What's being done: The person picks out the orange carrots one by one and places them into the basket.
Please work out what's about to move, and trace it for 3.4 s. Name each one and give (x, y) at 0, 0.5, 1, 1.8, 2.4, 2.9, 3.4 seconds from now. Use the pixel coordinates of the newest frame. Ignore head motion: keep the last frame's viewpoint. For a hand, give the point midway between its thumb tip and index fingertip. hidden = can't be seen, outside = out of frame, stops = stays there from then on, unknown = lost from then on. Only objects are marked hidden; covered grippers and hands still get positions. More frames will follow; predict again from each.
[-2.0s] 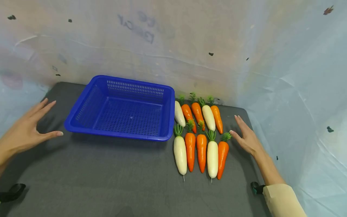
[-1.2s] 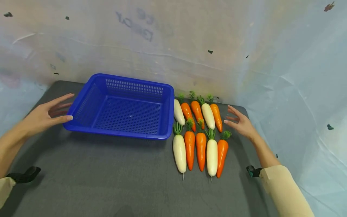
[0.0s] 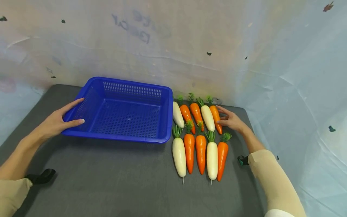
orange carrot: (216, 118) (215, 118) (216, 118) (221, 116) (215, 113) (202, 109) (184, 107)
right hand: (215, 114) (212, 113) (214, 112) (220, 111) (213, 106) (200, 102) (180, 98)

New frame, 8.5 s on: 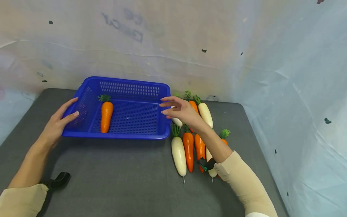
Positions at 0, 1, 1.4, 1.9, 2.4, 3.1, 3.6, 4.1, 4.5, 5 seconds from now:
orange carrot: (224, 142) (224, 142) (224, 142) (224, 142) (224, 142) (221, 157) (219, 154) (219, 152) (222, 148) (222, 141)
right hand: (160, 105) (203, 121) (213, 129) (223, 137) (225, 143) (220, 146) (218, 143) (220, 141) (226, 137) (226, 131)

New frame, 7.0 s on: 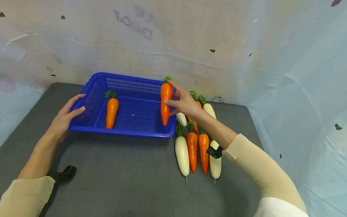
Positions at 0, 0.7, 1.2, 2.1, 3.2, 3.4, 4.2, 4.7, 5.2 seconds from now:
orange carrot: (166, 102) (147, 102) (136, 106) (123, 111) stops
right hand: (164, 91) (144, 92) (131, 96) (119, 104) (119, 106) (121, 103) (132, 97) (149, 99) (168, 104)

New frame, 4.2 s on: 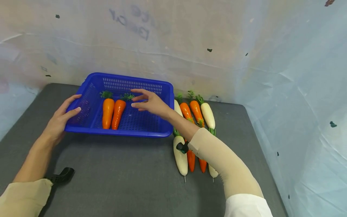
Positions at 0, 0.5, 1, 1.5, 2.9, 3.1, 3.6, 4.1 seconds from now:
orange carrot: (203, 164) (203, 164) (203, 164) (203, 164) (203, 164) (200, 151) stops
white radish: (213, 170) (213, 170) (213, 170) (213, 170) (213, 162) (218, 152) (225, 157) (219, 160)
right hand: (129, 98) (147, 99) (165, 104) (188, 112) (200, 139) (200, 141) (197, 143) (196, 142)

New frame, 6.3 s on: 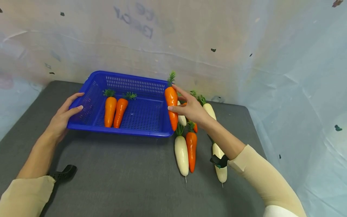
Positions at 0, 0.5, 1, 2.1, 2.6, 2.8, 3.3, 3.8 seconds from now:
orange carrot: (172, 107) (160, 102) (151, 102) (133, 110) (131, 113) stops
right hand: (168, 96) (155, 92) (146, 93) (127, 103) (125, 107) (125, 107) (126, 106) (127, 98)

